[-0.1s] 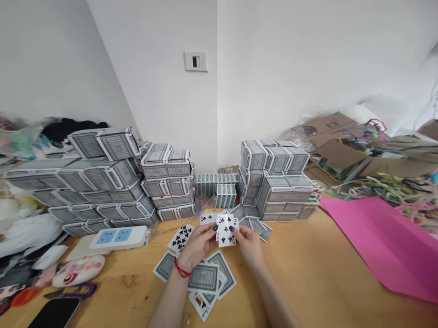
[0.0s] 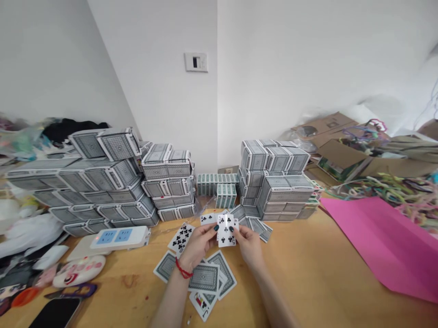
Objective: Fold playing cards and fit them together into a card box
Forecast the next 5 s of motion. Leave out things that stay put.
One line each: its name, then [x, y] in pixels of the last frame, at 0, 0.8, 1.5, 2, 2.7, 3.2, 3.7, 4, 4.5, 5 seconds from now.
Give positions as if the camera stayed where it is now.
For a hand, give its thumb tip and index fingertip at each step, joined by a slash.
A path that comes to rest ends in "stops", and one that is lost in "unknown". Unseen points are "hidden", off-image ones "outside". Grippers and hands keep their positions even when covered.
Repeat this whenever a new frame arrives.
left hand: [219, 230]/[223, 224] [220, 228]/[222, 223] [222, 229]/[223, 227] [214, 227]/[214, 234] [221, 228]/[222, 220] [215, 225]/[216, 232] [216, 227]/[213, 243] [216, 228]/[215, 238] [217, 227]/[216, 236] [217, 230]/[219, 231]
right hand: [234, 229]/[229, 232] [232, 230]/[228, 231] [231, 230]/[233, 238] [226, 235]/[232, 243] [233, 229]/[235, 237] [228, 232]/[232, 242] [228, 233]/[231, 241] [228, 233]/[233, 242] [230, 230]/[231, 237] [231, 230]/[226, 231]

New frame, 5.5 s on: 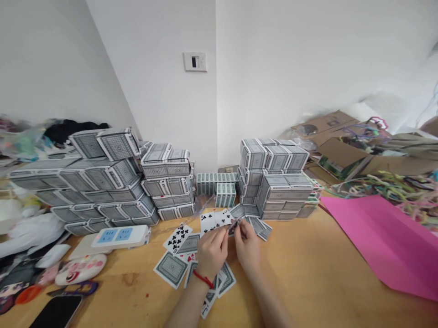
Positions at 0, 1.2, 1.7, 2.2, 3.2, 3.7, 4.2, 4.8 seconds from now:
left hand: [225, 235]/[229, 230] [225, 236]/[230, 231] [220, 230]/[222, 228] [215, 226]/[216, 227] [217, 227]/[219, 225] [218, 228]/[220, 225] [219, 229]/[222, 227] [221, 231]/[224, 230]
right hand: [237, 227]/[235, 223] [239, 228]/[236, 229] [233, 230]/[231, 234] [230, 229]/[225, 234] [230, 231]/[228, 236] [231, 231]/[230, 238] [232, 231]/[231, 236] [233, 230]/[232, 233]

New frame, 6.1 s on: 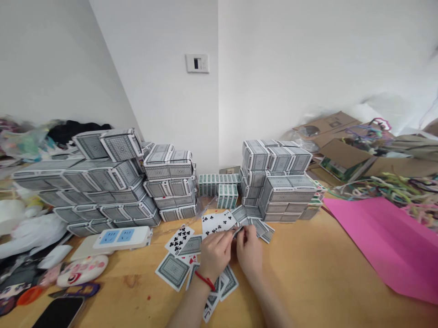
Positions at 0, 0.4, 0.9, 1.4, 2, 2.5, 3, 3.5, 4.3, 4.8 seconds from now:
pair of clubs playing cards: [235, 232] [235, 233] [234, 231] [234, 229] [233, 231] [230, 227] [229, 227] [228, 227] [233, 230] [235, 231]
left hand: [229, 239]/[235, 234] [226, 238]/[233, 232] [227, 237]/[233, 232] [227, 236]/[233, 232] [226, 235]/[231, 231] [222, 230]/[225, 227] [221, 229]/[223, 227] [220, 229]/[223, 227] [228, 236]/[232, 233] [229, 237]/[233, 233]
right hand: [241, 231]/[240, 233] [241, 230]/[240, 235] [240, 230]/[236, 230] [240, 232]/[234, 234] [239, 232]/[235, 238] [234, 233]/[233, 242] [234, 235]/[231, 241] [234, 233]/[232, 239] [238, 231]/[236, 233] [242, 229]/[239, 228]

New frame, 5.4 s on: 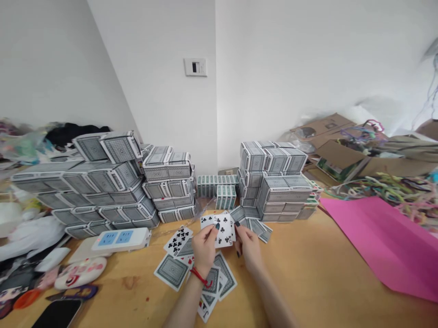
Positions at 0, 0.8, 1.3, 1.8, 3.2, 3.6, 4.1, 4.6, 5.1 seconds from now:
pair of clubs playing cards: [223, 232] [219, 231] [217, 238] [218, 244] [221, 234] stops
left hand: [217, 230]/[219, 236] [214, 227]/[215, 236] [217, 230]/[217, 234] [224, 231]/[224, 232] [216, 226]/[217, 230] [218, 227]/[220, 222] [216, 227]/[219, 232] [216, 227]/[218, 231] [219, 228]/[219, 224]
right hand: [237, 226]/[240, 240] [228, 233]/[222, 254] [223, 236]/[222, 255] [218, 243]/[221, 259] [225, 234]/[227, 245] [230, 231]/[227, 238] [231, 231]/[227, 239] [230, 231]/[225, 232] [232, 230]/[227, 225]

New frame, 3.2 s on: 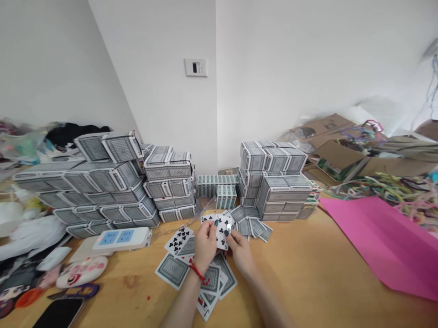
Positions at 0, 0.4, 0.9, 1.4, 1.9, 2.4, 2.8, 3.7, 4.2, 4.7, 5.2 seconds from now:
pair of clubs playing cards: [222, 233] [223, 235] [223, 236] [223, 235] [224, 235] [224, 236] [226, 237] [230, 241] [231, 242] [227, 242] [227, 238]
left hand: [216, 225]/[217, 229] [218, 226]/[220, 221] [216, 226]/[219, 232] [217, 227]/[219, 231] [219, 227]/[219, 223] [219, 228]/[219, 227] [220, 229]/[220, 227] [221, 232]/[221, 231] [221, 233]/[226, 234] [222, 234]/[230, 235] [226, 230]/[225, 224]
right hand: [226, 233]/[227, 244] [230, 230]/[227, 237] [231, 230]/[228, 238] [231, 231]/[225, 231] [233, 230]/[227, 224] [234, 230]/[228, 224] [233, 231]/[229, 224] [235, 233]/[234, 230] [236, 232]/[233, 230] [233, 231]/[232, 233] [232, 230]/[231, 232]

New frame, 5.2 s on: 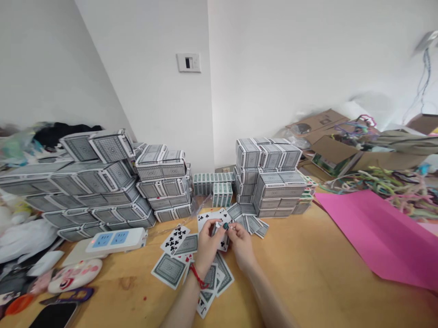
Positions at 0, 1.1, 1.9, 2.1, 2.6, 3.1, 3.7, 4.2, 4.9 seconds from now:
pair of clubs playing cards: [223, 236] [224, 234] [217, 238] [219, 239] [217, 239] [221, 226] [222, 230] [221, 239] [223, 232]
left hand: [223, 228]/[221, 222] [221, 228]/[224, 228] [215, 225]/[217, 229] [219, 229]/[220, 231] [214, 225]/[214, 233] [221, 228]/[218, 224] [217, 226]/[217, 223] [219, 230]/[220, 229] [217, 228]/[219, 223]

